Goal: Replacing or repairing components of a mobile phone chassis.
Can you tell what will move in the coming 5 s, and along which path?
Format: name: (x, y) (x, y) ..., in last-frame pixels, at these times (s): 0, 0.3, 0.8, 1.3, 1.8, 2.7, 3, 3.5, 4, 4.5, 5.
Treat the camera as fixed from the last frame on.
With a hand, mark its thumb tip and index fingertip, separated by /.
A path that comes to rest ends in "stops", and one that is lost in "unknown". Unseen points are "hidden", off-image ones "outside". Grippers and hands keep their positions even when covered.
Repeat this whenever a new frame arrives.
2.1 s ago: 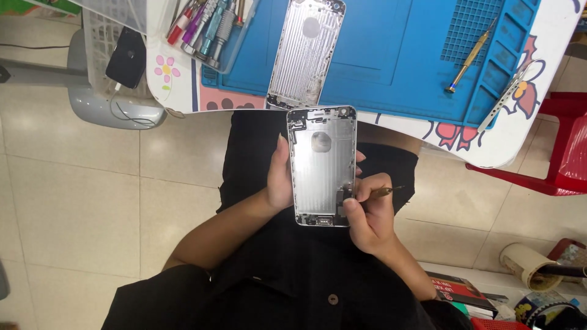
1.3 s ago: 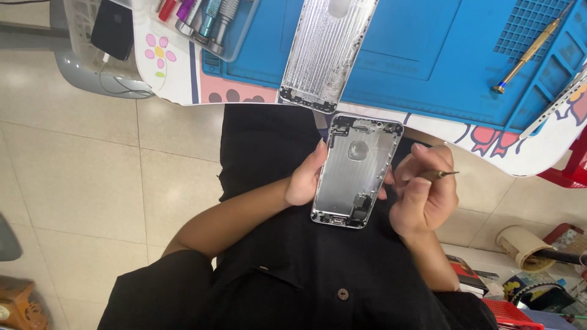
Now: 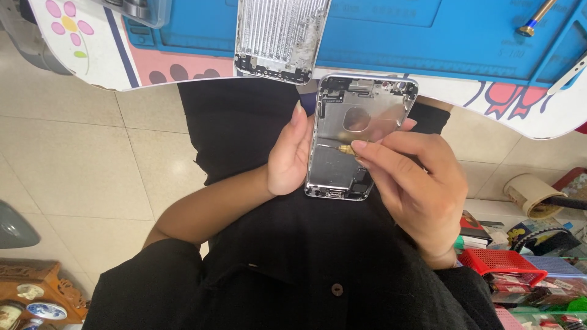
left hand: (295, 109)/(346, 121) (301, 113)/(346, 116) (306, 115)/(347, 118) (307, 114)/(347, 107) (307, 111)/(352, 115) (311, 111)/(358, 103) (309, 111)/(348, 100) (308, 110)/(352, 111) (307, 115)/(350, 114) (307, 118)/(345, 109) (311, 115)/(353, 112)
right hand: (360, 159)/(362, 144) (356, 156)/(358, 139) (357, 161)/(360, 139) (361, 161)/(357, 140) (357, 160)/(361, 146) (359, 156)/(370, 141) (355, 155)/(369, 133) (354, 155)/(367, 141) (359, 155)/(375, 137) (355, 156)/(368, 146) (360, 157)/(373, 140)

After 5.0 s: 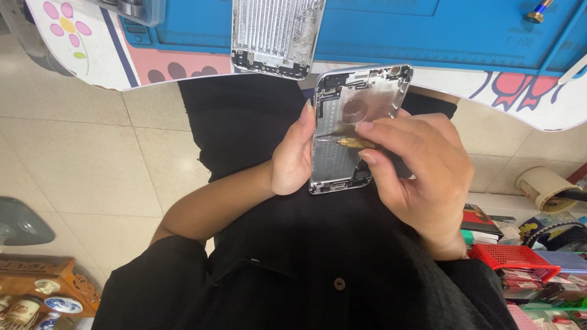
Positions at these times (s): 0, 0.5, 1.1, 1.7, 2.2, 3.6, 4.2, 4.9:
silver phone chassis: (356, 129) (354, 128) (338, 123) (330, 121) (332, 126) (334, 125) (330, 117) (332, 117)
brass precision screwdriver: (363, 144) (360, 142) (398, 141) (449, 19) outside outside (342, 147) (336, 143)
left hand: (306, 107)/(349, 103) (304, 98)/(365, 103) (289, 89)/(366, 90) (280, 80)/(359, 79) (281, 84)/(366, 81) (285, 84)/(365, 80) (277, 76)/(358, 78) (276, 76)/(359, 80)
right hand: (355, 147)/(366, 129) (355, 145)/(373, 129) (383, 147)/(416, 122) (467, 24)/(472, 5) outside outside (343, 150)/(358, 127) (337, 150)/(347, 126)

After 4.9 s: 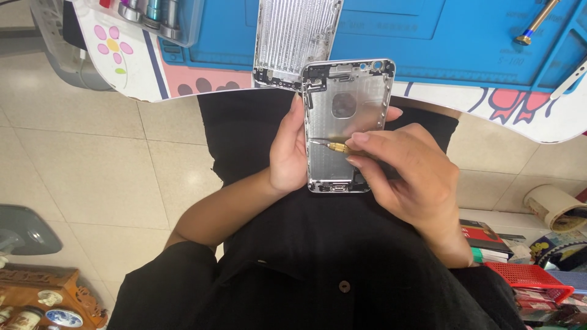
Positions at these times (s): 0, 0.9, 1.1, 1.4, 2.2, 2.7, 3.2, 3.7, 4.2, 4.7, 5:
brass precision screwdriver: (349, 149) (359, 150) (360, 149) (360, 148) (364, 148) (363, 148) (363, 148) (362, 148) (359, 148) (333, 148) (328, 145)
left hand: (295, 90)/(369, 94) (296, 91)/(371, 99) (295, 91)/(371, 100) (295, 90)/(372, 99) (296, 90)/(371, 94) (297, 90)/(372, 98) (298, 90)/(371, 97) (297, 90)/(371, 94) (297, 90)/(370, 97) (289, 105)/(328, 96) (284, 94)/(358, 105)
right hand: (349, 157)/(359, 134) (349, 153)/(360, 127) (350, 153)/(360, 126) (348, 152)/(358, 124) (352, 150)/(365, 120) (353, 151)/(367, 119) (353, 151)/(366, 119) (352, 149)/(363, 120) (349, 154)/(357, 126) (345, 155)/(338, 146) (340, 153)/(334, 139)

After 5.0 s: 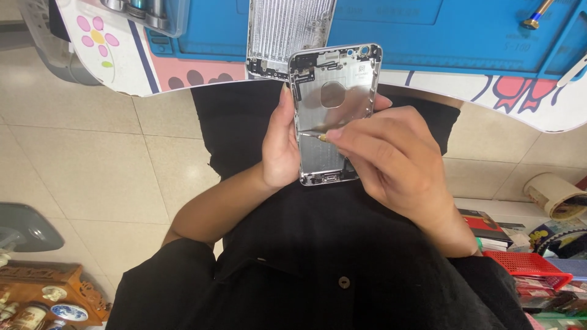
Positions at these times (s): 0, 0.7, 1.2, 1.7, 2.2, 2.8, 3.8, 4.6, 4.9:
silver phone chassis: (333, 116) (329, 120) (331, 118) (334, 116) (339, 120) (340, 120) (340, 126) stops
brass precision screwdriver: (327, 138) (337, 145) (330, 142) (332, 140) (351, 144) (391, 136) outside hidden hidden
left hand: (280, 85)/(358, 95) (273, 92)/(356, 103) (279, 98)/(326, 99) (277, 85)/(360, 98) (284, 90)/(364, 96) (293, 84)/(367, 90) (295, 87)/(372, 87) stops
right hand: (340, 146)/(334, 132) (336, 153)/(332, 128) (339, 149)/(337, 134) (337, 147)/(338, 137) (353, 148)/(364, 132) (381, 138)/(414, 100) (457, 2)/outside (459, 4)/outside (462, 0)/outside

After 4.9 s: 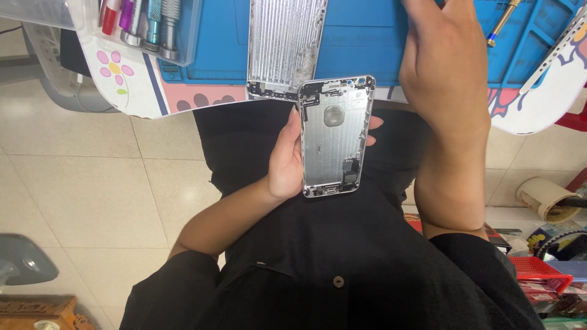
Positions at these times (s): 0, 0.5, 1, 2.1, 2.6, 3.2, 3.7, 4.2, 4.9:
silver phone chassis: (334, 137) (334, 135) (337, 135) (330, 134) (331, 133) (335, 135) (336, 133) (336, 135) (320, 125)
brass precision screwdriver: hidden (420, 66) (334, 154) (440, 11) hidden hidden hidden hidden (340, 159)
left hand: (293, 106)/(358, 100) (292, 105)/(355, 103) (294, 113)/(330, 111) (288, 103)/(351, 102) (288, 102)/(352, 101) (291, 101)/(357, 103) (295, 100)/(360, 104) (296, 101)/(359, 102) (273, 96)/(339, 91)
right hand: (425, 28)/outside (396, 71)/(402, 47) (333, 153)/(327, 142) (404, 20)/(419, 30) outside/(408, 5) outside/(424, 4) (386, 9)/(393, 17) outside/(412, 12) (340, 160)/(349, 149)

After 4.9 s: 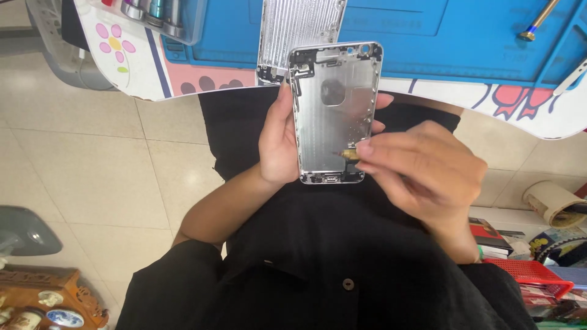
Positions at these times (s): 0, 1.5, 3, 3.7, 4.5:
silver phone chassis: (334, 114) (352, 115) stops
brass precision screwdriver: (354, 154) (343, 145) stops
left hand: (284, 78)/(358, 77) (300, 78)/(377, 88) (297, 80)/(378, 92) (298, 76)/(376, 83) (299, 79)/(377, 87)
right hand: (353, 155)/(365, 144) (350, 153)/(351, 140) (350, 154)/(350, 142) (354, 151)/(352, 141) (351, 154)/(350, 137)

